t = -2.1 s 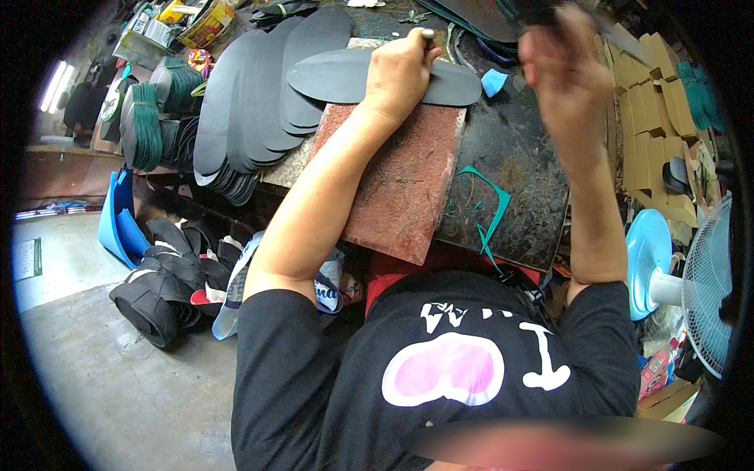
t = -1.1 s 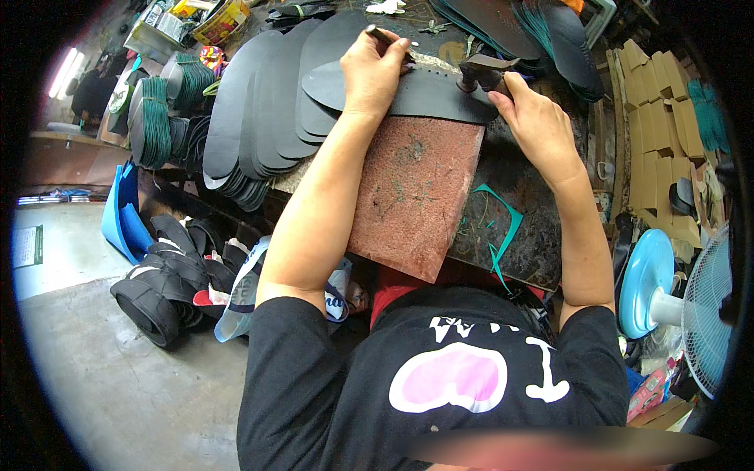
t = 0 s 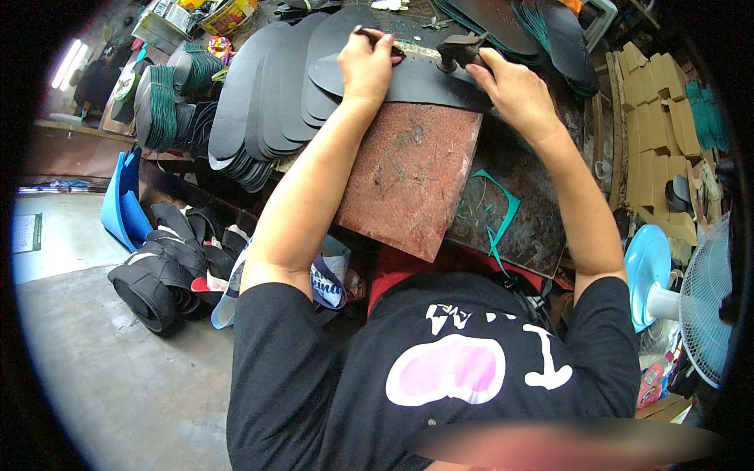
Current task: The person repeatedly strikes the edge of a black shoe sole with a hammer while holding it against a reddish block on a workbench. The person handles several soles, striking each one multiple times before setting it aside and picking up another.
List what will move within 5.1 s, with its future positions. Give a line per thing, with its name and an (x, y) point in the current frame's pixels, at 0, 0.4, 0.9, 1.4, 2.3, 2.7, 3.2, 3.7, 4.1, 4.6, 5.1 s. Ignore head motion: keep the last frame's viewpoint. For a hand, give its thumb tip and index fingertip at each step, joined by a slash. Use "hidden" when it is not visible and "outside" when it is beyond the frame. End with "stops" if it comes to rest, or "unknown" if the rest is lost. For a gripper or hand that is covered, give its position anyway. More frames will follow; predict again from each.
claw hammer with wooden handle: (467, 54) (482, 13) (473, 53) (547, 19) (487, 33) (497, 58) (504, 47) (565, 30) (492, 50) (481, 56) (483, 28)
metal hole punch: (377, 39) (382, 39) (379, 40) (407, 34) (435, 45) (406, 40) (409, 41) (438, 40) (419, 43) (383, 41) (402, 36)
left hand: (390, 34)/(386, 37) (402, 37)/(394, 40) (394, 35)/(391, 37) (426, 46)/(413, 41) (438, 50)/(425, 44) (424, 39)/(419, 40) (428, 38)/(422, 39) (448, 52)/(438, 45) (429, 37)/(427, 40) (398, 37)/(392, 40) (415, 41)/(405, 39)
right hand: (471, 64)/(486, 62) (492, 31)/(499, 21) (478, 63)/(489, 55) (514, 8)/outside (495, 44)/(498, 32) (499, 69)/(509, 63) (507, 60)/(513, 52) (544, 33)/(536, 25) (495, 63)/(505, 59) (484, 65)/(498, 64) (484, 48)/(492, 36)

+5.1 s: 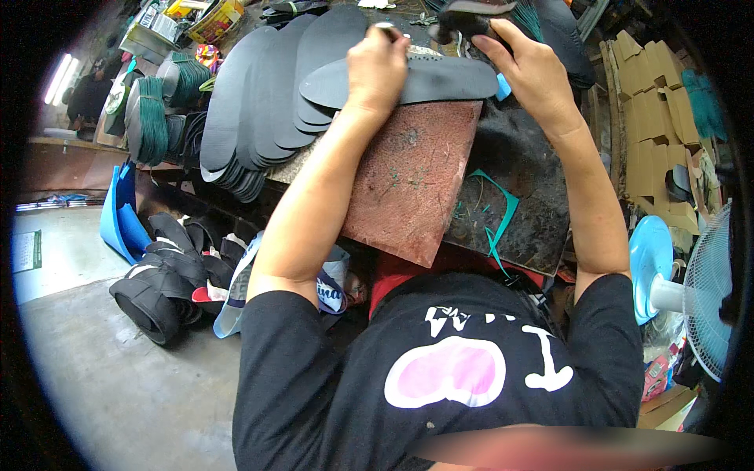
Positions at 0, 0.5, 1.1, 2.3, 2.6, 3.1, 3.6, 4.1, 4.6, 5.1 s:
claw hammer with wooden handle: (474, 22) (540, 15) (555, 17) (467, 49) (466, 48) (477, 26) (485, 15) (469, 46) (477, 25) (461, 46)
metal hole punch: (390, 34) (401, 35) (399, 37) (372, 31) (379, 41) (398, 35) (394, 38) (388, 37) (432, 43) (381, 39)
left hand: (404, 39)/(393, 38) (417, 43)/(407, 38) (418, 41)/(407, 39) (388, 25)/(386, 25) (397, 39)/(391, 39) (411, 42)/(401, 39) (415, 42)/(407, 40) (409, 36)/(406, 39) (444, 54)/(428, 42) (397, 34)/(392, 37)
right hand: (475, 43)/(483, 30) (506, 25)/(505, 11) (538, 22)/(533, 17) (469, 60)/(484, 58) (470, 56)/(483, 53) (476, 41)/(484, 33) (497, 34)/(498, 24) (474, 57)/(485, 52) (493, 33)/(496, 22) (467, 58)/(480, 50)

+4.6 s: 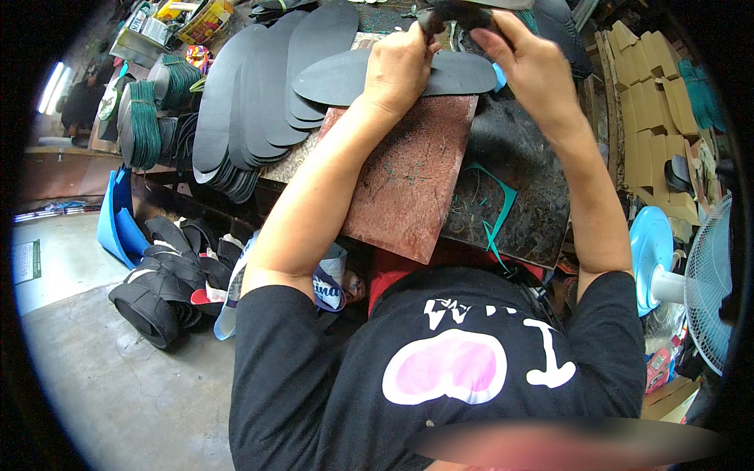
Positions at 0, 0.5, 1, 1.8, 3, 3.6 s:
claw hammer with wooden handle: (469, 15) (454, 38) (453, 6) (513, 5) (509, 56) (513, 181)
metal hole punch: (424, 35) (372, 33) (412, 32) (415, 31) (398, 27) (378, 31)
left hand: (437, 46)/(420, 34) (389, 27)/(383, 31) (421, 43)/(405, 36) (429, 43)/(412, 34) (413, 33)/(402, 32) (389, 22)/(385, 24)
right hand: (486, 22)/(489, 12) (461, 49)/(474, 41) (477, 16)/(478, 7) (480, 13)/(489, 5) (508, 79)/(512, 67) (476, 83)/(446, 68)

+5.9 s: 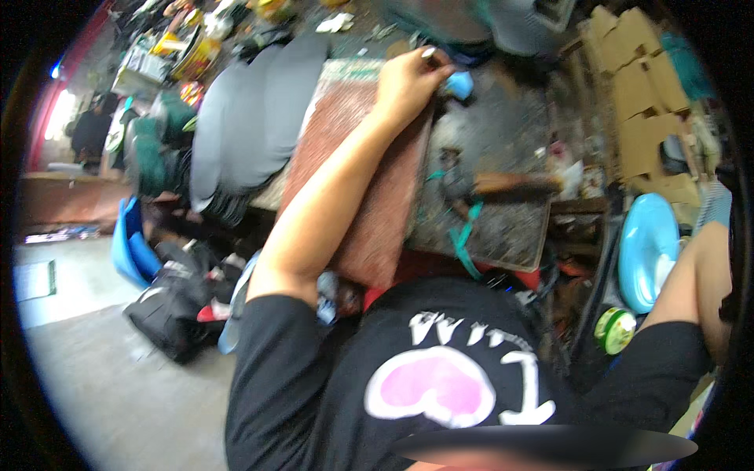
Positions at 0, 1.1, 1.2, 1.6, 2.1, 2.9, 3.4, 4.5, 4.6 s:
metal hole punch: (431, 60) (431, 56) (429, 54) (379, 48) (369, 71) (225, 93) (323, 67) (334, 76) (334, 77)
black shoe sole: (295, 94) (295, 94) (295, 94) (295, 94) (286, 85) (357, 90) (362, 120) (360, 108) (360, 108)
left hand: (449, 71)/(445, 65) (450, 67)/(445, 63) (448, 64)/(443, 61) (407, 50)/(403, 48) (387, 69)/(384, 68) (230, 77)/(232, 78) (334, 57)/(331, 59) (346, 68)/(342, 71) (346, 69)/(344, 72)

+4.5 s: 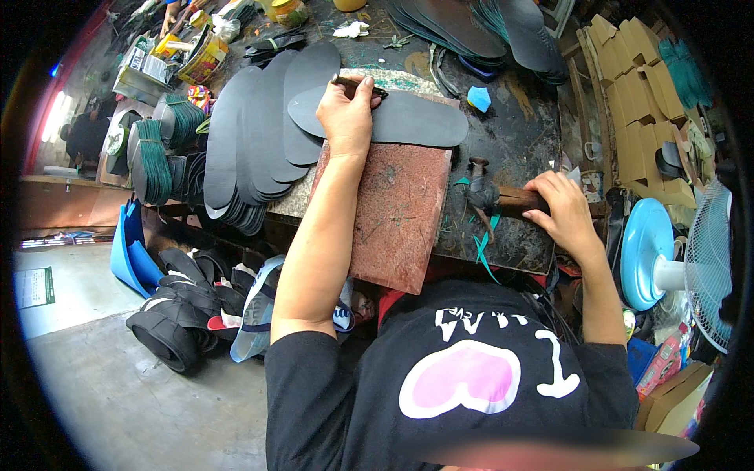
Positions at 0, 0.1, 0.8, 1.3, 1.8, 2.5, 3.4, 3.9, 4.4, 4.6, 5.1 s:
claw hammer with wooden handle: (502, 199) (507, 193) (458, 91) (490, 56) (473, 102) (494, 93) (545, 87) (532, 87) (471, 104) (472, 105) (495, 65)
metal hole punch: (356, 85) (355, 85) (364, 78) (366, 82) (365, 80) (370, 79) (397, 82) (397, 84) (372, 78) (339, 78) (358, 80)
left hand: (368, 77)/(364, 79) (368, 77)/(365, 80) (377, 76)/(373, 76) (386, 80)/(382, 78) (376, 73)/(376, 74) (384, 72)/(386, 75) (414, 86)/(406, 82) (413, 83)/(411, 82) (388, 70)/(385, 71) (352, 68)/(352, 70) (375, 76)/(371, 77)
right hand: (529, 216)/(534, 188) (532, 208)/(536, 183) (477, 115)/(472, 83) (504, 105)/(506, 59) (490, 128)/(489, 97) (505, 122)/(506, 87) (541, 132)/(551, 87) (540, 130)/(546, 89) (492, 127)/(491, 93) (488, 132)/(486, 98) (512, 107)/(512, 64)

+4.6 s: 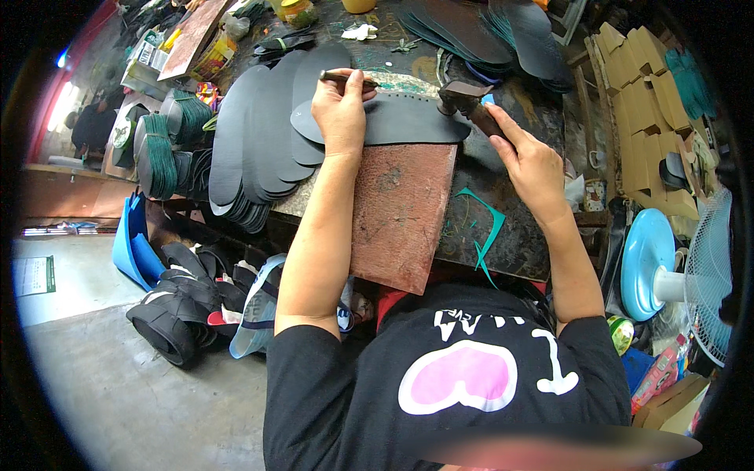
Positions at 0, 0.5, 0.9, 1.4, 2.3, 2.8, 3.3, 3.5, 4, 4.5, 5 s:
claw hammer with wooden handle: (477, 111) (500, 72) (470, 101) (464, 91) (502, 90) (494, 96) (490, 88) (472, 104) (476, 99) (479, 100) (474, 91)
metal hole punch: (346, 80) (365, 82) (359, 82) (401, 80) (384, 82) (386, 83) (419, 83) (375, 77) (367, 84) (366, 83) (397, 79)
left hand: (360, 71)/(360, 72) (382, 79)/(378, 80) (374, 74)/(374, 76) (406, 84)/(397, 81) (395, 77)/(396, 80) (400, 76)/(402, 78) (432, 91)/(419, 85) (387, 70)/(383, 71) (384, 80)/(380, 80) (377, 75)/(378, 77) (407, 84)/(400, 80)
right hand: (492, 138)/(491, 105) (516, 114)/(517, 72) (483, 121)/(483, 88) (481, 120)/(478, 81) (519, 125)/(522, 88) (508, 126)/(510, 91) (500, 120)/(501, 83) (489, 124)/(488, 92) (496, 119)/(492, 85) (495, 122)/(495, 89) (490, 124)/(488, 85)

